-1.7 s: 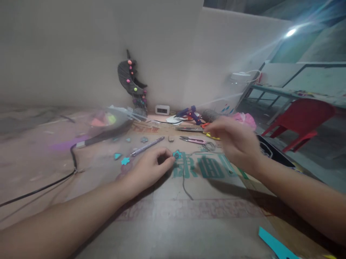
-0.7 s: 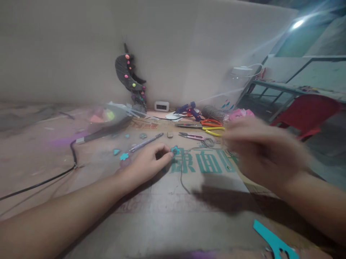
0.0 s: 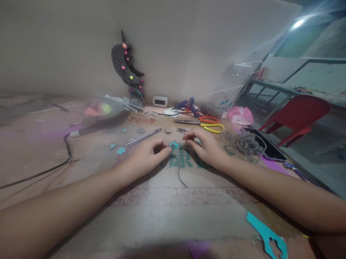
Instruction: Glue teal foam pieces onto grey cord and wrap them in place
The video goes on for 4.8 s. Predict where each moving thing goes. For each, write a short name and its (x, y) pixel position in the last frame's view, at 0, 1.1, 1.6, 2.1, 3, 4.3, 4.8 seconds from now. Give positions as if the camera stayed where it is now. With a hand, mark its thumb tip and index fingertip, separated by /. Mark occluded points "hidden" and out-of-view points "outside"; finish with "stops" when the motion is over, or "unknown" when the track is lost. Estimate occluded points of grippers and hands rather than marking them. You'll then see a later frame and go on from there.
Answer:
pink thread snips: (183, 131) (183, 131) (190, 133) (191, 134) (188, 143) (185, 146) (185, 148)
right hand: (188, 140)/(184, 141) (188, 137)/(188, 142) (192, 135)/(189, 134) (192, 136)/(192, 129) (187, 149)/(179, 138) (187, 149)/(178, 144) (185, 151)/(177, 146)

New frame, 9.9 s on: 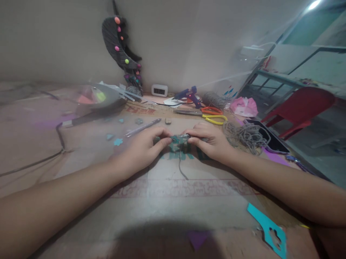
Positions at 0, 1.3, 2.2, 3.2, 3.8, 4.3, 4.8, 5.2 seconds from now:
pink thread snips: (187, 136) (193, 122) stops
blue hot glue gun: (187, 94) (187, 94) (190, 93) (214, 111) (209, 129) (207, 136) stops
left hand: (170, 138)/(170, 142) (174, 142)/(171, 148) (172, 139)/(168, 147) (169, 138)/(167, 145) stops
right hand: (187, 139)/(180, 137) (181, 140)/(179, 143) (200, 100)/(199, 95) (204, 120)/(200, 124) (198, 137)/(196, 139) (198, 143)/(198, 143) (197, 144)/(204, 145) (196, 145)/(204, 146)

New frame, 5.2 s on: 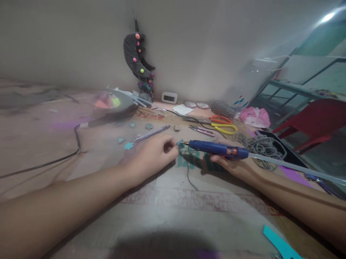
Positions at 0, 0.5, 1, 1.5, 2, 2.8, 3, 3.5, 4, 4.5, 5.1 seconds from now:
blue hot glue gun: (216, 148) (216, 148) (216, 148) (216, 148) (216, 147) (215, 148) (216, 148) (216, 148) (216, 149) (230, 112) (196, 102)
right hand: (205, 154)/(213, 156) (204, 154)/(214, 156) (204, 154)/(212, 155) (204, 153)/(211, 154) (205, 152)/(211, 154) (205, 152)/(210, 155) (205, 153)/(210, 155) (206, 152)/(211, 154) (207, 153)/(212, 155) (217, 119)/(215, 122) (195, 107)/(198, 109)

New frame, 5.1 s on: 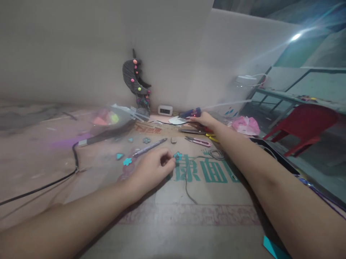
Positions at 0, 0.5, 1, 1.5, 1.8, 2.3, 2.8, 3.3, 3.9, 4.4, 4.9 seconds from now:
teal foam flower: (178, 156) (177, 155) (177, 155) (178, 157) (180, 158) (181, 162) (181, 162) (183, 166) (183, 163) (183, 160) (183, 160)
short grey cord: (186, 185) (186, 185) (188, 180) (189, 164) (190, 161) (188, 161) (185, 162) (185, 165) (186, 165) (186, 159) (186, 159)
left hand: (174, 160)/(171, 167) (173, 160)/(171, 165) (173, 159)/(171, 165) (173, 162)/(172, 166) (175, 163)/(174, 168) (176, 167)/(175, 171) (176, 169)/(176, 173) (179, 169)/(179, 171) (178, 165)/(177, 170) (178, 161)/(178, 165) (178, 160)/(179, 164)
right hand: (190, 118)/(193, 119) (194, 160)/(188, 163) (192, 172)/(191, 176) (194, 159)/(191, 162) (191, 157)/(189, 160) (189, 158)/(188, 160) (185, 160)/(183, 162) (184, 164)/(184, 167) (187, 161)/(181, 158) (183, 159)/(176, 157) (183, 160)/(179, 158)

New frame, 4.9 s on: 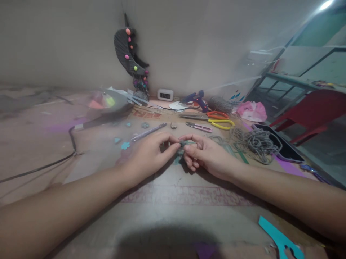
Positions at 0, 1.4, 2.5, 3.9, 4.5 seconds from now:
short grey cord: (185, 143) hidden (184, 147) (183, 152) (181, 149)
right hand: (182, 144)/(179, 143) (178, 147)/(182, 147) (181, 142)/(184, 147) (192, 132)/(190, 129) (195, 132)/(194, 135)

